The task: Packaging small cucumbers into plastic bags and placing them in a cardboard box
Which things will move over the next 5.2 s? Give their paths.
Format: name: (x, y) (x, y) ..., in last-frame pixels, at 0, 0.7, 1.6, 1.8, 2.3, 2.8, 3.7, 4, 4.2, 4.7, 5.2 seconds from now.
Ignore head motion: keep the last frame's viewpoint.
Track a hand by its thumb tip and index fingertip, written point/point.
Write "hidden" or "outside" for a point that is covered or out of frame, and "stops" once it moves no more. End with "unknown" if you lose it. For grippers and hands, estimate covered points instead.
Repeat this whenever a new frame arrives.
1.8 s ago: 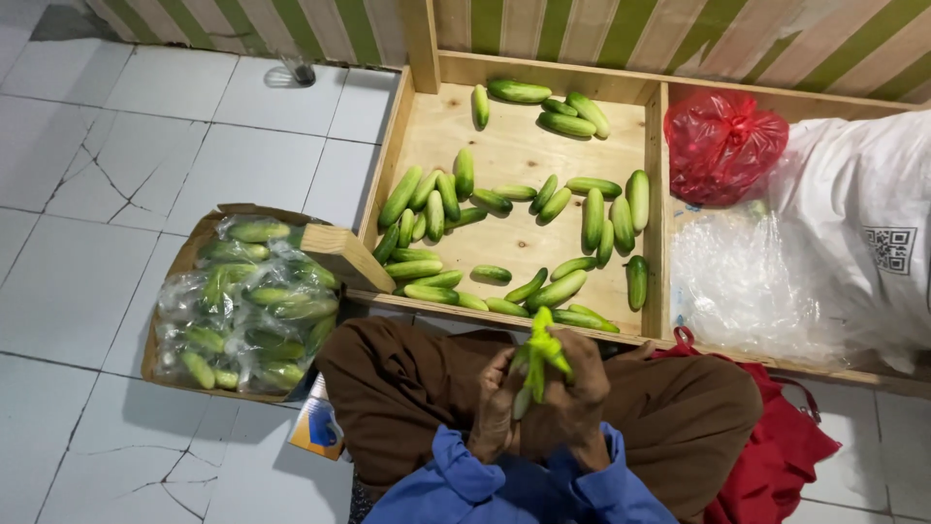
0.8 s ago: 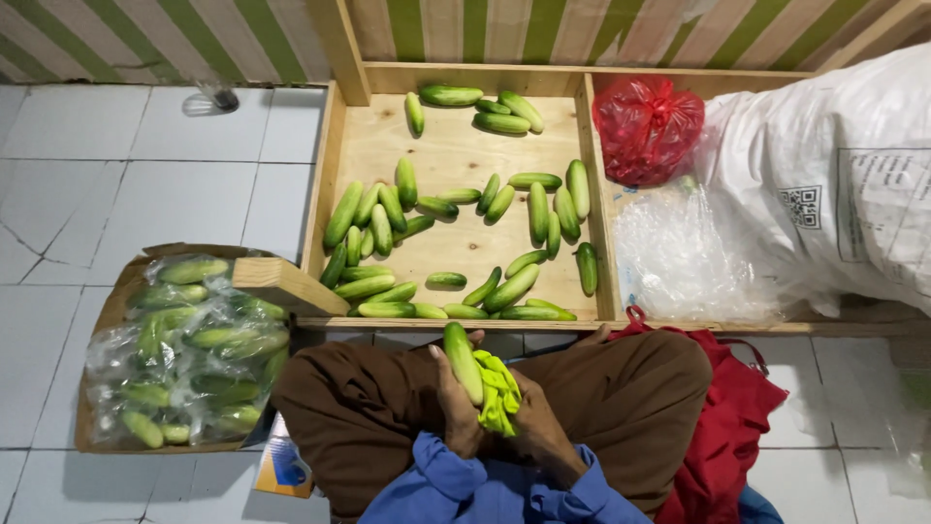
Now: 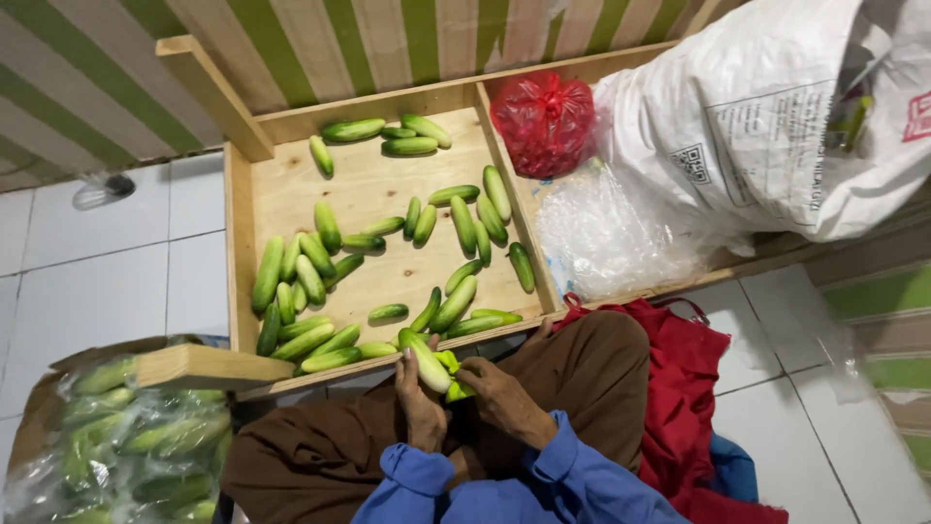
small green cucumber: (425, 362) (482, 315) (547, 281) (547, 282) (519, 283) (434, 312) (480, 326) (504, 294) (496, 298) (476, 330) (482, 331)
small clear plastic bag: hidden hidden hidden hidden (538, 260) (455, 309) (424, 314) (440, 316) (440, 317) (419, 344) (400, 336)
left hand: (408, 352)/(414, 338) (464, 299)/(483, 300) (543, 264)/(550, 272) (542, 263)/(554, 272) (507, 270)/(529, 267) (422, 302)/(434, 294) (412, 327)/(374, 293) (416, 342)/(419, 328) (414, 341)/(420, 329) (428, 342)/(412, 326) (428, 359)/(404, 342)
right hand: (481, 393)/(456, 373) (583, 288)/(583, 261) (584, 272)/(591, 277) (594, 258)/(593, 256) (542, 297)/(532, 289) (502, 366)/(481, 331) (482, 326)/(471, 307) (477, 316)/(487, 277) (466, 319)/(476, 294) (448, 335)/(461, 312) (441, 347)/(456, 325)

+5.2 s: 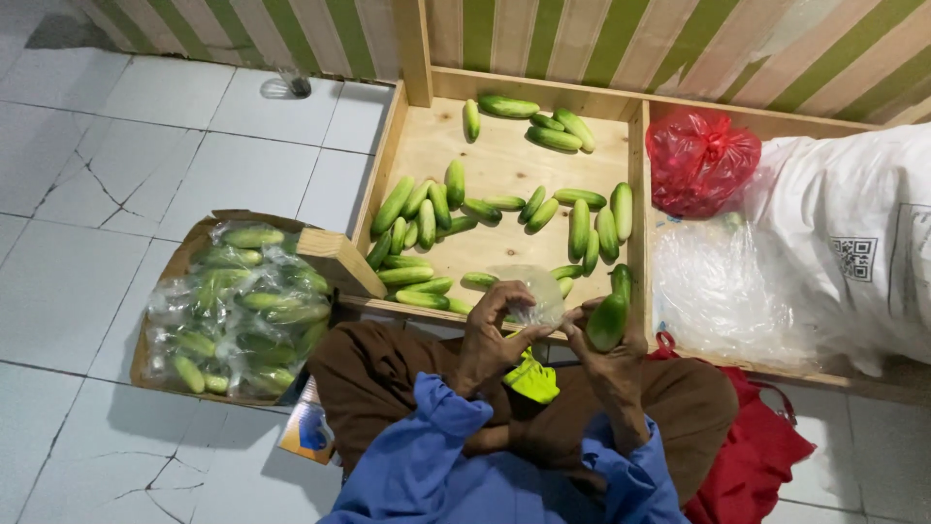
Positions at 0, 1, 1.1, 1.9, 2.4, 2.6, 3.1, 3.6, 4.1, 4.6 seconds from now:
small green cucumber: (607, 322) (587, 335) (581, 336) (555, 345) (588, 350) (573, 347) (544, 336) (515, 323) (531, 301) (530, 306)
small clear plastic bag: (529, 295) (532, 314) (527, 305) (509, 319) (520, 322) (521, 324) (525, 316) (503, 315) (528, 302) (528, 306)
left hand: (550, 325)/(532, 302) (546, 344)/(546, 338) (546, 346)/(536, 338) (510, 335)/(508, 334) (518, 320)/(511, 311) (525, 320)/(517, 312) (540, 337)/(544, 324) (511, 337)/(520, 322) (513, 305)/(508, 291) (517, 295)/(513, 294)
right hand: (561, 321)/(583, 307) (568, 339)/(578, 330) (570, 343)/(580, 330) (542, 346)/(559, 329) (563, 367)/(590, 328) (555, 362)/(580, 336) (550, 359)/(553, 340) (539, 352)/(537, 338) (569, 302)/(554, 286) (553, 290)/(557, 289)

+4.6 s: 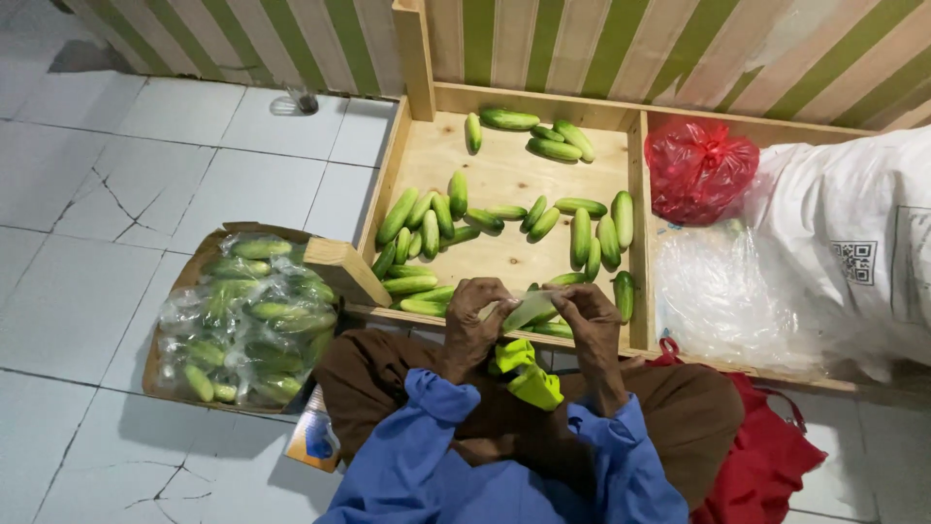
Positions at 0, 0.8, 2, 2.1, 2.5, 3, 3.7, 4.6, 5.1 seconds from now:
small green cucumber: (529, 310) (529, 318) (528, 376) (530, 387) (515, 371) hidden hidden hidden hidden
small clear plastic bag: (528, 310) (529, 314) (531, 368) (533, 379) (530, 368) (570, 364) (556, 406) (552, 410) (547, 401)
left hand: (517, 300)/(513, 298) (518, 293)/(512, 293) (543, 340)/(525, 333) (542, 347)/(528, 344) (552, 377)/(540, 364) (562, 367)/(557, 368) (555, 408)/(561, 336) (552, 404)/(550, 402) (556, 379)/(553, 383)
right hand: (552, 294)/(557, 293) (547, 305)/(550, 298) (548, 358)/(552, 343) (550, 367)/(555, 344) (564, 365)/(568, 353) (564, 371)/(584, 360) (564, 402)/(588, 332) (562, 404)/(565, 401) (558, 391)/(558, 366)

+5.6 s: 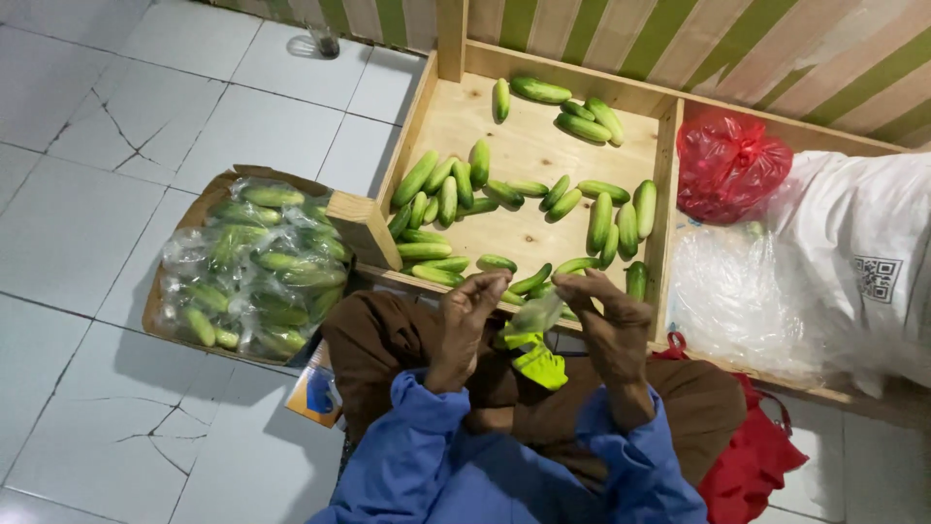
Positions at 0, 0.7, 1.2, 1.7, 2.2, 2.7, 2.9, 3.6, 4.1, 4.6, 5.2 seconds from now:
small green cucumber: (535, 316) (515, 285) (516, 281) (529, 204) (512, 324) (507, 296) (508, 296) (507, 297) (508, 296) (507, 297) (500, 303)
small clear plastic bag: (535, 313) (519, 297) (519, 293) (529, 215) (515, 308) (507, 290) (508, 289) (507, 291) (509, 289) (508, 290) (502, 295)
left hand: (505, 280)/(511, 275) (514, 310)/(525, 312) (520, 312)/(523, 312) (524, 255)/(519, 260) (513, 282)/(516, 276) (510, 279)/(513, 268) (511, 277)/(512, 267) (507, 279)/(509, 268) (506, 288)/(504, 280) stops
right hand: (557, 295)/(561, 284) (535, 336)/(536, 328) (539, 332)/(541, 327) (523, 282)/(518, 273) (524, 297)/(521, 284) (512, 282)/(510, 276) (516, 282)/(515, 279) (514, 281)/(515, 277) (512, 280)/(521, 270) (511, 278)/(519, 276) (504, 293)/(505, 285)

